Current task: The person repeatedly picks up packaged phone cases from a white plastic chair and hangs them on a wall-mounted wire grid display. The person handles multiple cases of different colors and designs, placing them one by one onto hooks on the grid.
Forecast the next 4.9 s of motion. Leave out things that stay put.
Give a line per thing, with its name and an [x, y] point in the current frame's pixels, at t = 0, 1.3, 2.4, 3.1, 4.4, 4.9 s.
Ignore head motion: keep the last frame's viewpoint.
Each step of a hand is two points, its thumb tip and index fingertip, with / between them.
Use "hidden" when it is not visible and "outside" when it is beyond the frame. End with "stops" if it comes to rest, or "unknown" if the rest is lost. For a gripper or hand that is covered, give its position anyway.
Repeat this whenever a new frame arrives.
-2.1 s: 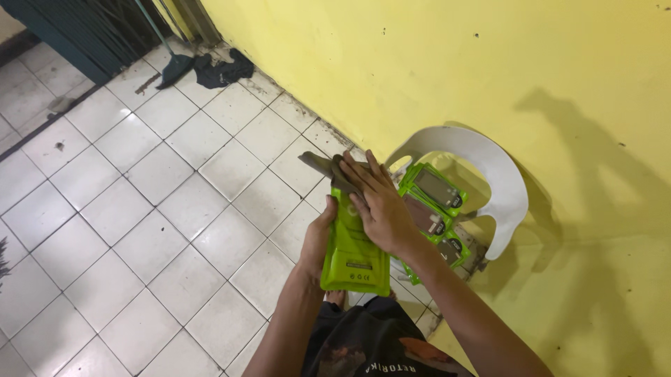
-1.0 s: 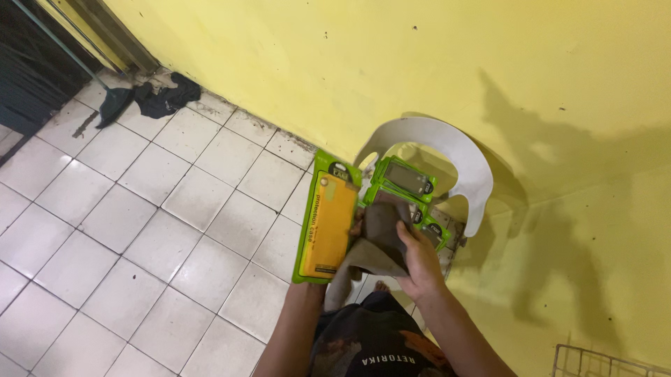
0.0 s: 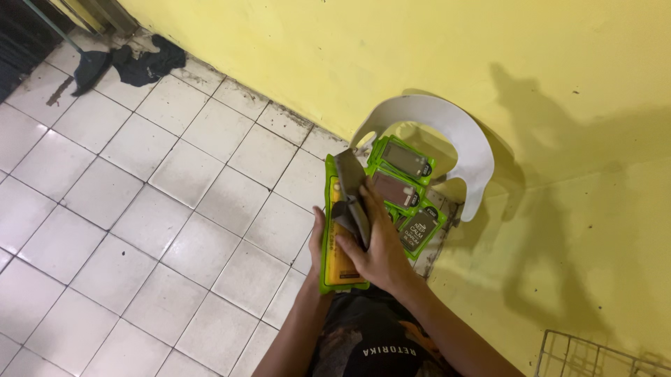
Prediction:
yellow phone case in green packaging: [341, 228] [351, 177] [350, 227] [335, 223] outside outside
brown-grey wiping cloth: [352, 199] [352, 176] [377, 205] [409, 187] stops
left hand: [314, 213]/[353, 201] [322, 160]/[361, 149] [332, 209]/[356, 202] [287, 218]/[329, 201] outside outside
right hand: [344, 232]/[367, 188] [352, 196]/[347, 180] [379, 214]/[385, 201] [359, 212]/[358, 201] outside outside

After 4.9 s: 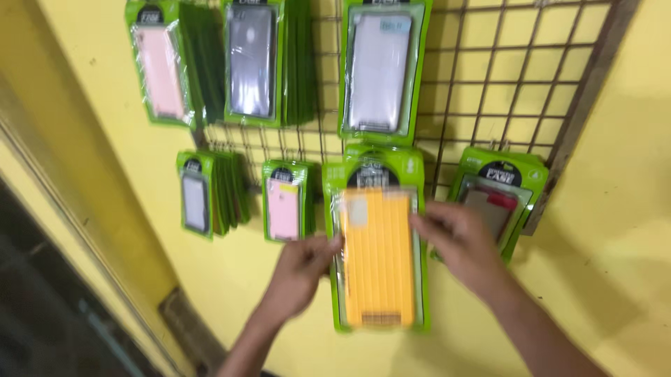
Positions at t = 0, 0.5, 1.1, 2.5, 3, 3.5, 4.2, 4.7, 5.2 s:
yellow phone case in green packaging: [377, 246] [394, 33] [391, 54] hidden hidden hidden hidden hidden hidden
left hand: [342, 237]/[327, 269] outside/[359, 33] [354, 64]/[346, 96] outside outside outside outside outside outside
right hand: [416, 224]/[405, 225] outside [433, 35]/[433, 69] outside outside outside outside outside outside

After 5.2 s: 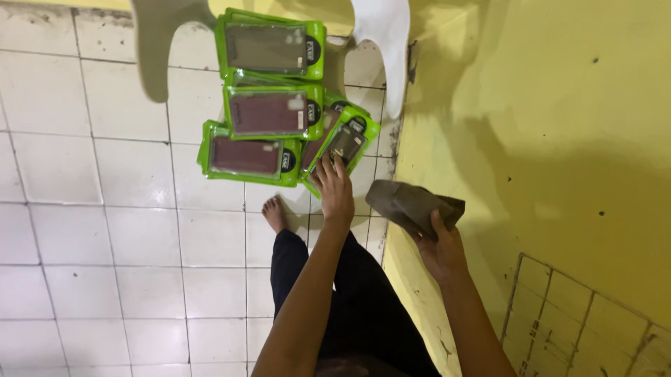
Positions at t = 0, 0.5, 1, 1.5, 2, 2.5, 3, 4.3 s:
brown-grey wiping cloth: [414, 207] [348, 233] [98, 152] [50, 254] [222, 225] [156, 277] [137, 204] [135, 353]
black "Keep Calm" phone case in green packaging: [342, 147] [351, 216] [252, 155] [102, 103] [242, 131] [219, 159] [244, 176] [167, 208]
left hand: [341, 185]/[332, 156] [330, 287]/[310, 209] [114, 273]/[156, 182] outside [118, 251]/[119, 140] [52, 290]/[117, 230] [97, 324]/[141, 237] [26, 274]/[88, 227]
right hand: [436, 214]/[427, 200] [306, 258]/[319, 207] outside outside [150, 349]/[155, 211] outside outside outside

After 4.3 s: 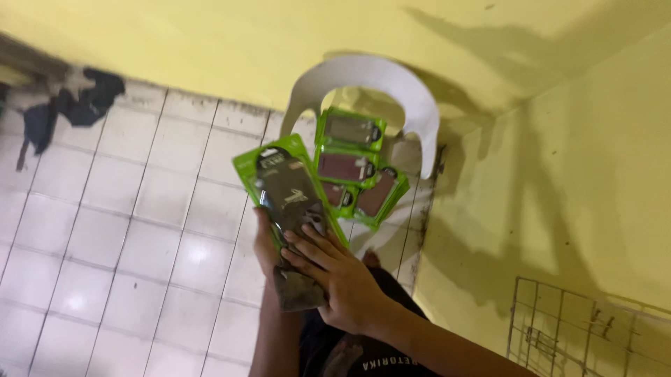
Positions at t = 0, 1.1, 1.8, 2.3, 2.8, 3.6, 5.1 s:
brown-grey wiping cloth: [300, 274] [366, 169] [362, 148] [362, 148] hidden hidden hidden
black "Keep Calm" phone case in green packaging: [294, 207] [325, 188] [253, 199] [42, 248] outside outside hidden
left hand: [257, 212]/[293, 193] [308, 174]/[328, 178] [215, 203]/[227, 205] outside/[15, 280] outside outside unknown
right hand: [311, 288]/[285, 246] [351, 184]/[368, 153] [270, 182]/[284, 200] [64, 228]/[90, 241] outside outside unknown

